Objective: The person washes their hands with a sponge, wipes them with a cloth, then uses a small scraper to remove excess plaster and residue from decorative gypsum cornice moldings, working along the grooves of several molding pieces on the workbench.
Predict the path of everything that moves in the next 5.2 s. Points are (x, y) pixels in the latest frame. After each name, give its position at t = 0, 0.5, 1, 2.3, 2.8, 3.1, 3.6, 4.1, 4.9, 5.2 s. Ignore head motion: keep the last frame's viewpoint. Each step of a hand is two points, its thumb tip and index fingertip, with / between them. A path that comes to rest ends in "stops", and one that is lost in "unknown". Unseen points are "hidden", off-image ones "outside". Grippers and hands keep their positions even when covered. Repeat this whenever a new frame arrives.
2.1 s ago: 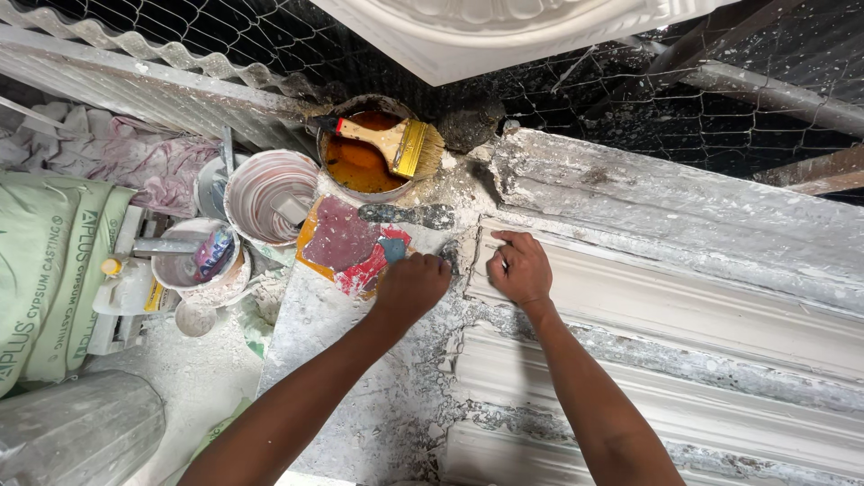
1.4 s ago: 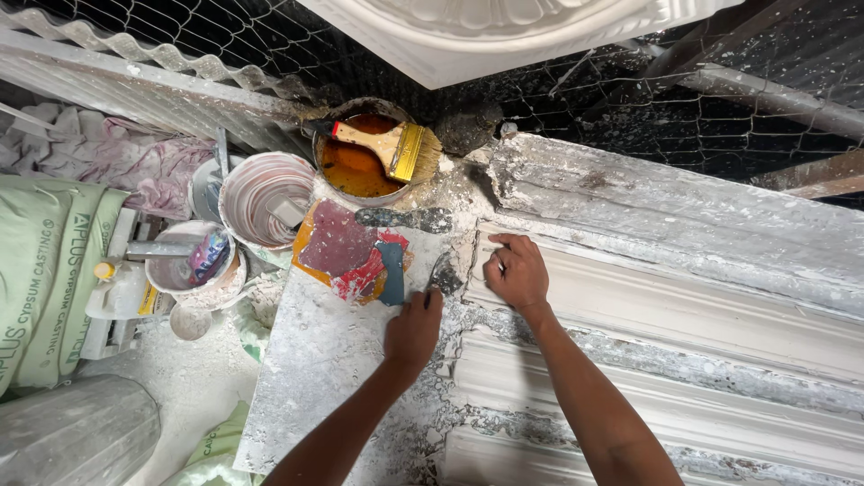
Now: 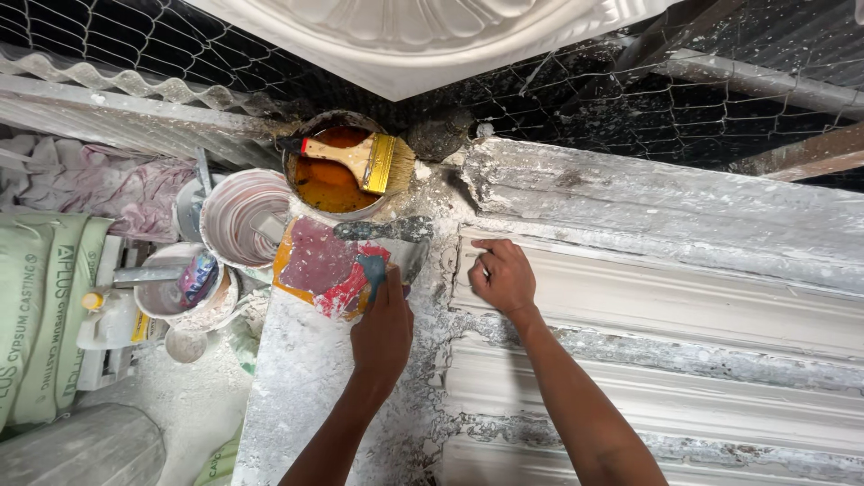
small metal scraper with purple handle: (409, 270) (441, 281) (426, 293) (430, 256) (426, 281) (433, 265) (430, 231) (452, 189) (482, 303) (570, 306)
left hand: (407, 304)/(396, 274) (437, 302)/(427, 280) (421, 322)/(413, 293) (414, 294)/(421, 267) (418, 318)/(426, 294) (426, 300)/(433, 279) (428, 257)/(431, 244) (452, 195)/(446, 189) (486, 324)/(472, 300) (553, 319)/(534, 290)
right hand: (480, 263)/(483, 270) (480, 263)/(482, 270) (479, 264)/(482, 270) (480, 261)/(488, 273) (481, 260)/(484, 270) (480, 261)/(483, 268) (480, 260)/(484, 269) (481, 262)/(483, 267) (497, 363)/(507, 303) (580, 332)/(580, 297)

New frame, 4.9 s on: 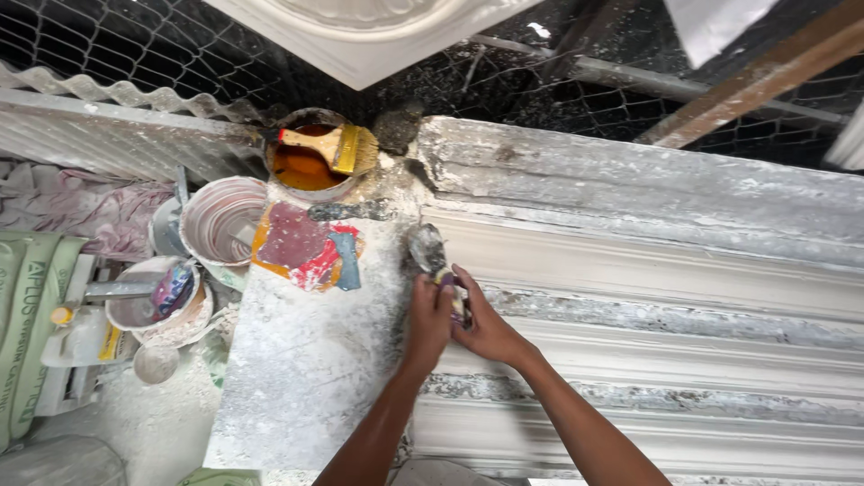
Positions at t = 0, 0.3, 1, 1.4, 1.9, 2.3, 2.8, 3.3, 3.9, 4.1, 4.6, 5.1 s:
small metal scraper with purple handle: (440, 271) (517, 272) (553, 241) (484, 230) (492, 240) (530, 245) (533, 244) (507, 241) (660, 259) (600, 253) (735, 268) (817, 281)
left hand: (445, 292)/(433, 275) (503, 285)/(486, 262) (522, 245)/(519, 245) (460, 238)/(458, 238) (509, 248)/(505, 243) (509, 253)/(512, 244) (512, 243)/(522, 241) (482, 234)/(505, 231) (640, 256)/(637, 254) (589, 250)/(601, 240) (722, 266)/(715, 263) (796, 276)/(791, 273)
right hand: (454, 318)/(460, 266) (527, 293)/(525, 264) (558, 249)/(542, 232) (495, 240)/(480, 226) (510, 278)/(506, 242) (674, 306)/(712, 289) (682, 307)/(736, 297) (675, 310)/(729, 300) (669, 309)/(705, 296) (751, 320)/(751, 308) (789, 317)/(833, 307) (785, 322)/(813, 309)

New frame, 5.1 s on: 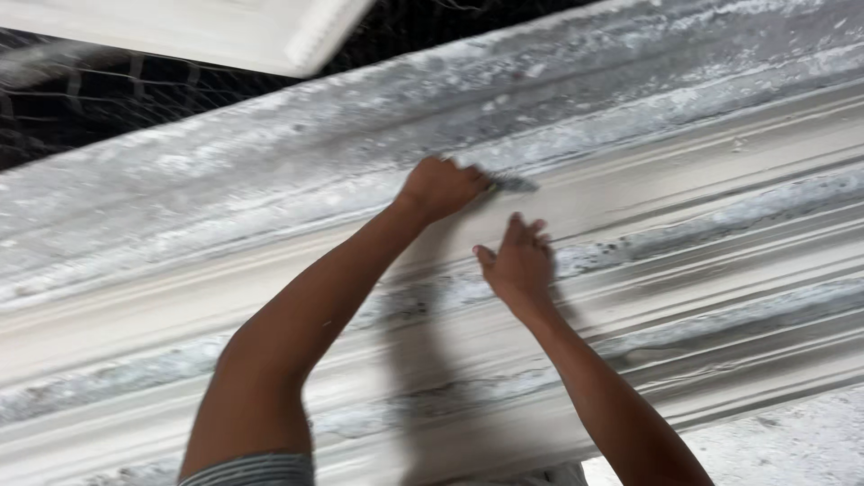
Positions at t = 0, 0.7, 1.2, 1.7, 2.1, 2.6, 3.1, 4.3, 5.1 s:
small metal scraper with purple handle: (499, 181) (565, 166) (535, 178) (700, 131) (791, 115) (818, 103) (809, 103) outside outside
left hand: (466, 188)/(470, 183) (530, 177)/(537, 170) (502, 181)/(523, 166) (668, 140)/(681, 131) (752, 122)/(753, 119) (778, 105)/(785, 99) (788, 105)/(802, 91) (863, 90)/outside outside
right hand: (484, 248)/(522, 216) (693, 186)/(758, 146) (689, 191)/(747, 153) (850, 159)/outside outside outside outside outside outside

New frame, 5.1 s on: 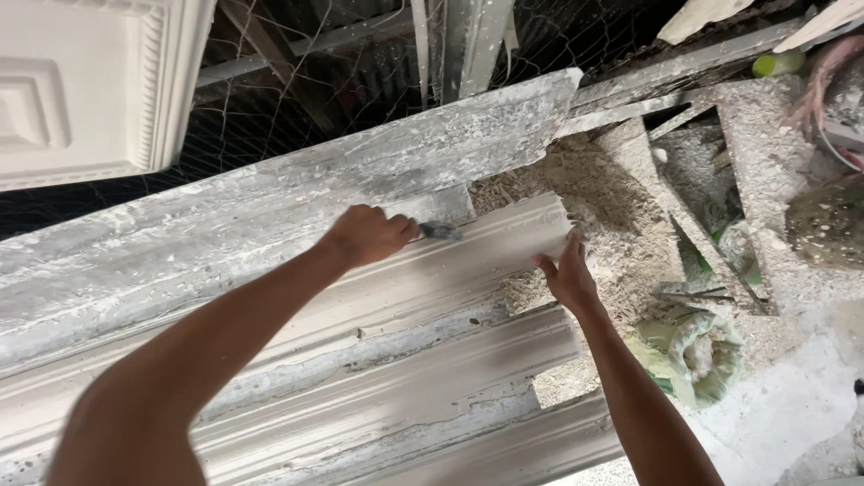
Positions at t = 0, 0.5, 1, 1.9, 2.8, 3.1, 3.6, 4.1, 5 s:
small metal scraper with purple handle: (429, 231) (482, 214) (520, 200) (511, 200) (432, 295) (526, 342) (642, 319) (599, 284) (570, 250)
left hand: (405, 233)/(413, 221) (444, 220)/(444, 212) (481, 201)/(479, 194) (492, 198)/(485, 192) (437, 335)/(441, 320) (503, 373)/(512, 361) (472, 219)/(468, 204) (450, 232)/(444, 217) (448, 237)/(445, 227)
right hand: (533, 250)/(573, 224) (532, 253)/(568, 228) (531, 255)/(568, 229) (530, 252)/(569, 227) (466, 287)/(483, 255) (522, 358)/(511, 342) (645, 340)/(637, 319) (597, 295)/(592, 278) (589, 271)/(583, 258)

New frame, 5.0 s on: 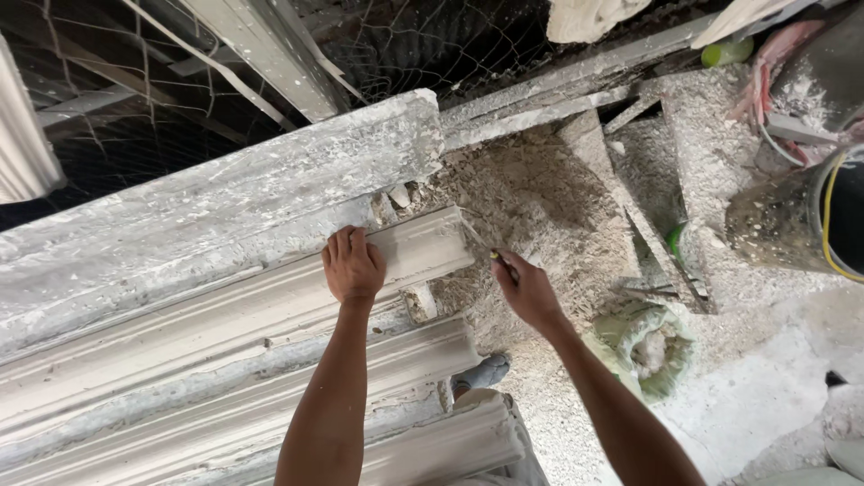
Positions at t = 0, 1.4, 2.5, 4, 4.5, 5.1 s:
small metal scraper with purple handle: (491, 252) (489, 240) (500, 258) (529, 221) outside outside
left hand: (367, 242)/(364, 231) (366, 244)/(362, 235) (370, 240)/(366, 236) (377, 219)/(365, 207) outside outside
right hand: (507, 273)/(506, 260) (496, 257)/(492, 260) (520, 272)/(519, 257) (517, 259)/(527, 254) outside outside

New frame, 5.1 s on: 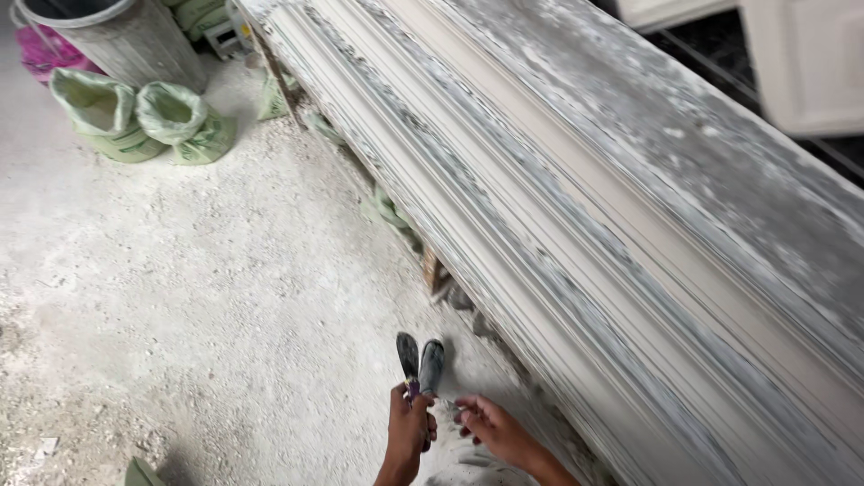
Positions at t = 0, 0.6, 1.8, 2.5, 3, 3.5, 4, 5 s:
small metal scraper with purple handle: (410, 378) (364, 146) (408, 44) (399, 42) (373, 12) (409, 56) (381, 43) (380, 19)
left hand: (423, 389)/(418, 389) (375, 162)/(369, 156) (419, 40)/(400, 51) (408, 42)/(394, 49) (390, 25)/(377, 27) (401, 61)/(407, 65) (368, 44)/(374, 45) (368, 13)/(375, 24)
right hand: (466, 414)/(458, 405) (451, 158)/(454, 154) (479, 120)/(510, 117) (477, 118)/(510, 119) (476, 118)/(508, 118) (474, 108)/(506, 109) (498, 125)/(513, 132) (476, 124)/(496, 130)

